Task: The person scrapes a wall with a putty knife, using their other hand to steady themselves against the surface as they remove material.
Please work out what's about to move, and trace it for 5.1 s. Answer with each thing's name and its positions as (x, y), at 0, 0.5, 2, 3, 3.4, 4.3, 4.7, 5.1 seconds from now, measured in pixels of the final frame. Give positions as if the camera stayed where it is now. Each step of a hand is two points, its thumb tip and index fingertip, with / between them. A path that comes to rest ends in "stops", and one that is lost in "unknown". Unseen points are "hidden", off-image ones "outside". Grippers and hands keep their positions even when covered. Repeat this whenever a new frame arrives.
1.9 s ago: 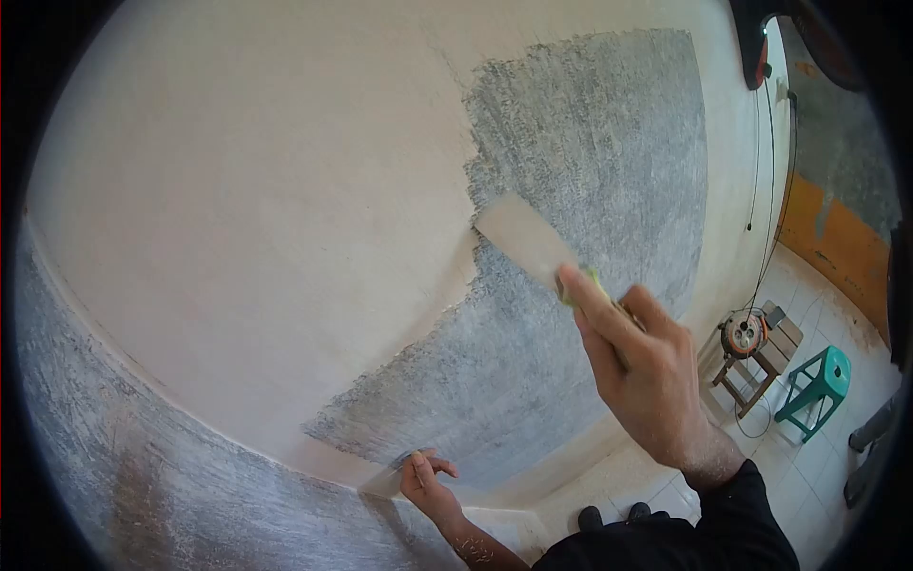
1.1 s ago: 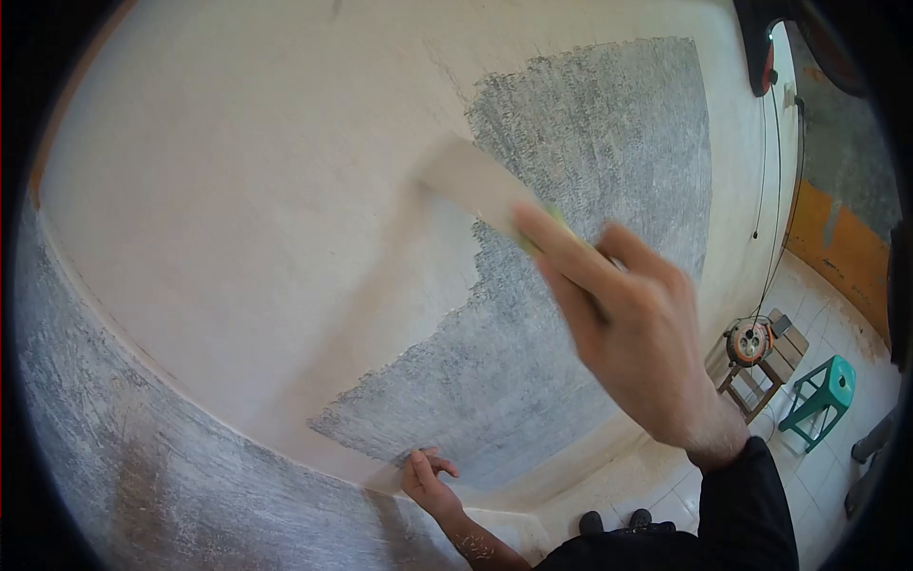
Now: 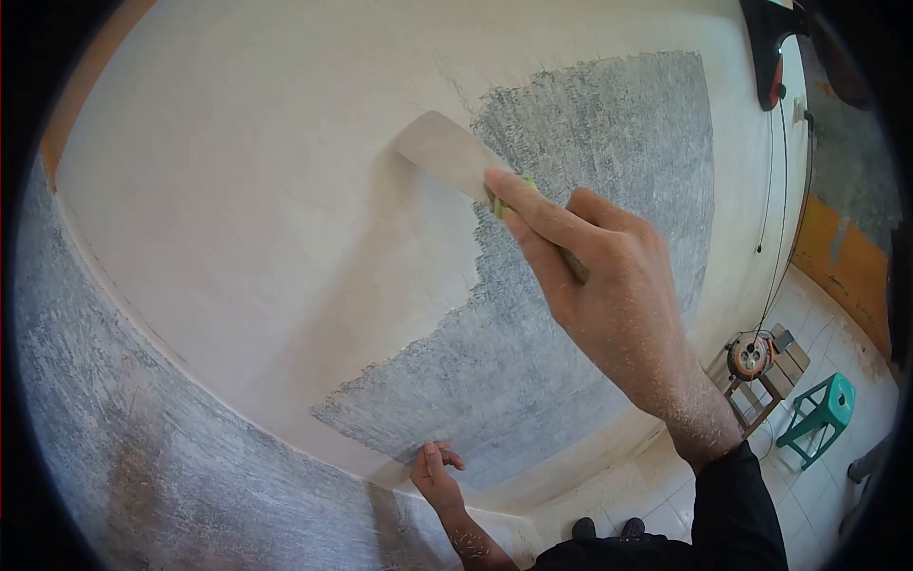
putty knife with green handle: (486, 178) (512, 211) (477, 141) (490, 164) (529, 177) (510, 156) (526, 179) (529, 212)
left hand: (426, 445)/(449, 446) (430, 449)/(451, 449) (446, 438)/(467, 441) (439, 443)/(460, 444) (439, 443)/(460, 444) (446, 442)/(466, 444) (450, 433)/(472, 438) (464, 429)/(487, 432)
right hand: (537, 236)/(513, 186) (547, 260)/(527, 212) (518, 204)/(499, 153) (525, 218)/(506, 169) (562, 223)/(549, 184) (536, 198)/(521, 157) (553, 237)/(544, 196) (539, 245)/(532, 222)

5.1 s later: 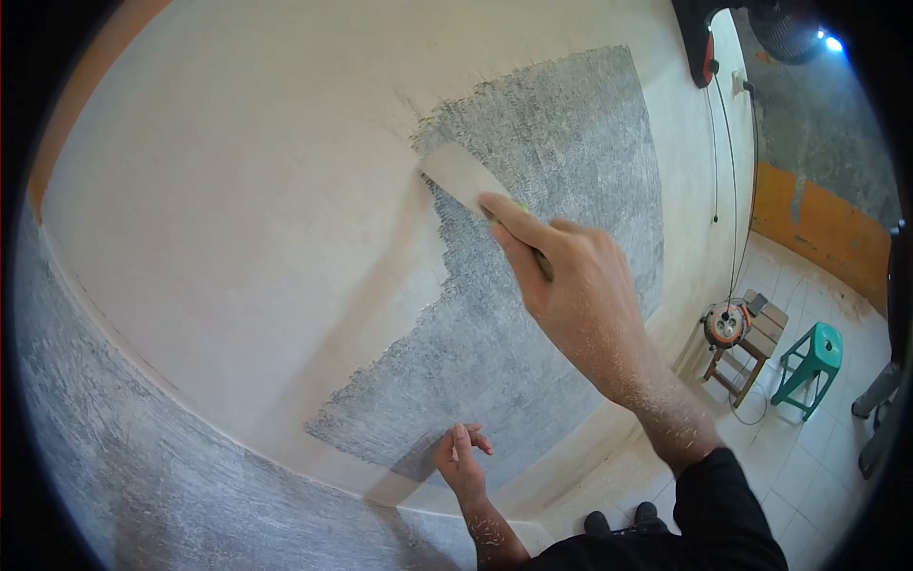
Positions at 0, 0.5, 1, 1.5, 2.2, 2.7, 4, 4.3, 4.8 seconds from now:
putty knife with green handle: (484, 200) (471, 195) (463, 182) (467, 168) (473, 171) (498, 133) (490, 263) (505, 269) (496, 252)
left hand: (456, 427)/(478, 428) (453, 431)/(475, 433) (453, 432)/(474, 434) (469, 423)/(489, 425) (465, 429)/(485, 432) (466, 429)/(485, 432) (444, 449)/(467, 452) stops
right hand: (496, 225)/(488, 209) (493, 229)/(486, 210) (494, 223)/(482, 204) (492, 207)/(483, 188) (496, 200)/(492, 184) (524, 164)/(516, 146) (515, 299)/(503, 262) (520, 306)/(511, 271) (511, 284)/(500, 245)

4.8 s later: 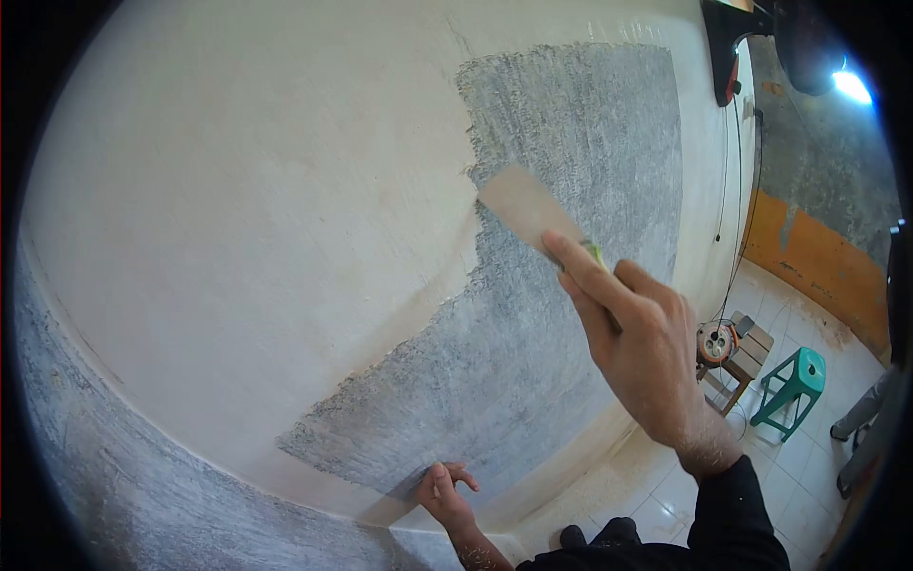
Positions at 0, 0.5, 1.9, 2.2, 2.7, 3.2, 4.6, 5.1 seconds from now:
putty knife with green handle: (549, 237) (550, 211) (559, 182) (558, 171) (547, 159) (542, 118) (526, 134) (514, 151)
right hand: (565, 279)/(555, 230) (570, 260)/(556, 214) (580, 219)/(568, 178) (579, 213)/(565, 173) (570, 200)/(555, 161) (575, 164)/(558, 130) (567, 175)/(538, 150) (551, 182)/(522, 158)

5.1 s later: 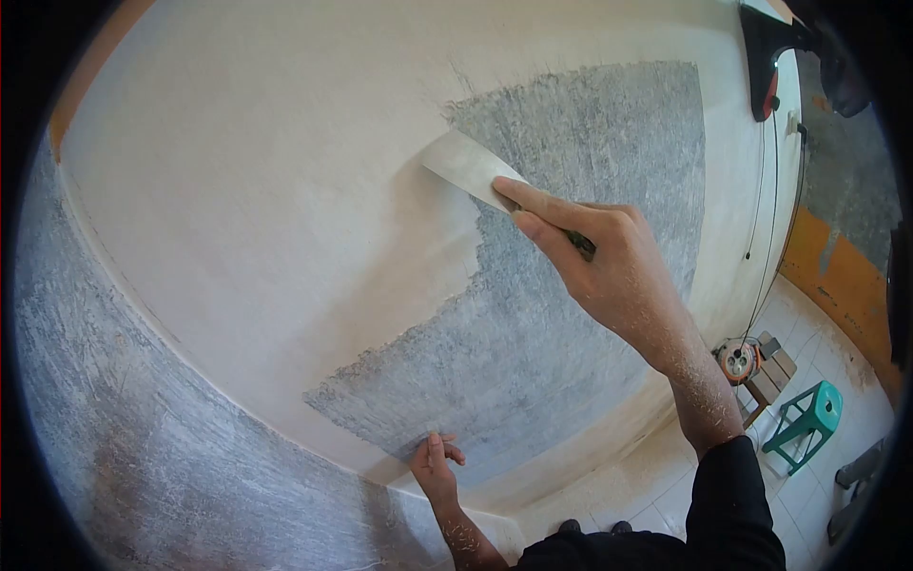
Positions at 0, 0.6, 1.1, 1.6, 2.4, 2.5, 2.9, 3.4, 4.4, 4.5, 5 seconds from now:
putty knife with green handle: (499, 186) (509, 156) (528, 231) (559, 349) (524, 344) (531, 348) (528, 334) (527, 348) (524, 332) (516, 312) (528, 338)
left hand: (431, 433)/(453, 438) (431, 436)/(453, 444) (478, 431)/(495, 432) (569, 407)/(553, 371) (549, 379)/(514, 362) (551, 376)/(517, 363) (549, 359)/(513, 349) (537, 364)/(501, 350) (536, 341)/(498, 331) (536, 339)/(496, 328) (537, 349)/(500, 338)
right hand: (526, 215)/(509, 190) (533, 202)/(524, 156) (537, 287)/(545, 222) (543, 368)/(577, 301) (647, 314)/(669, 275) (643, 318)/(664, 277) (637, 335)/(655, 291) (633, 331)/(654, 287) unknown

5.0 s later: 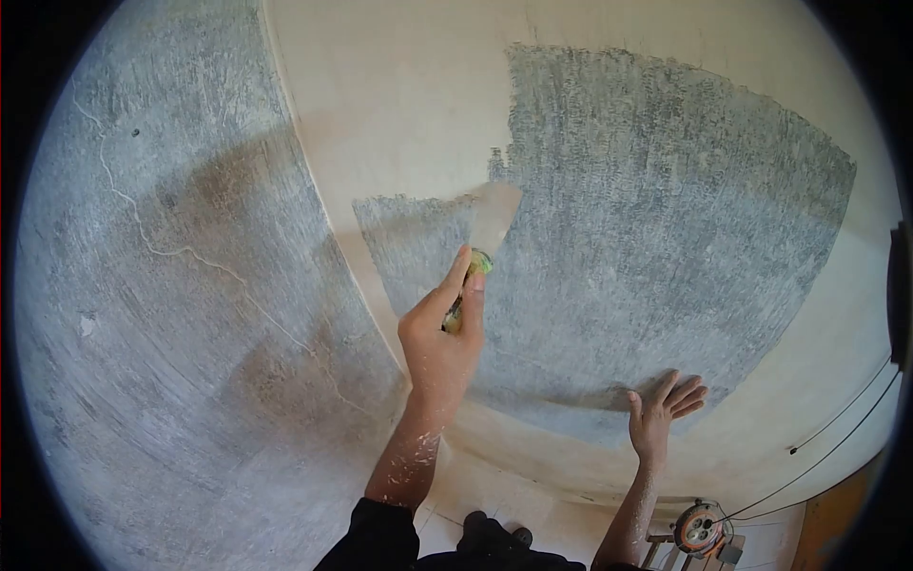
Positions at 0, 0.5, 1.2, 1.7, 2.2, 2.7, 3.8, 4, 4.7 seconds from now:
putty knife with green handle: (481, 256) (476, 214) (469, 208) (488, 250) (478, 126) (464, 139) (479, 246) (465, 176) (456, 88)
left hand: (476, 267)/(463, 239) (475, 240)/(455, 206) (470, 241)/(454, 215) (486, 268)/(472, 238) (478, 153)/(459, 128) (464, 170)/(448, 151) (475, 264)/(469, 235) (456, 197)/(452, 172) (457, 112)/(444, 94)

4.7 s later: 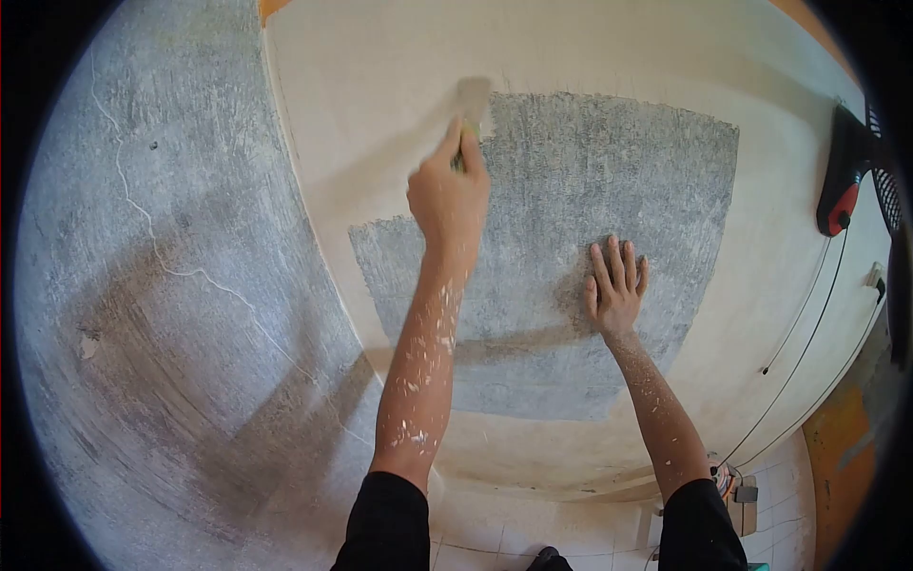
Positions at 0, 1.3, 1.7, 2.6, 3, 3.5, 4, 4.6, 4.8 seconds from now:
putty knife with green handle: (468, 124) (472, 164) (467, 164) (467, 147) (466, 102) (479, 184) (473, 195) (483, 140) (479, 126)
left hand: (473, 139)/(456, 128) (472, 174)/(460, 168) (467, 180)/(453, 173) (474, 162)/(459, 153) (471, 115)/(454, 111) (483, 199)/(472, 190) (475, 208)/(461, 196) (494, 158)/(479, 151) (486, 136)/(473, 128)

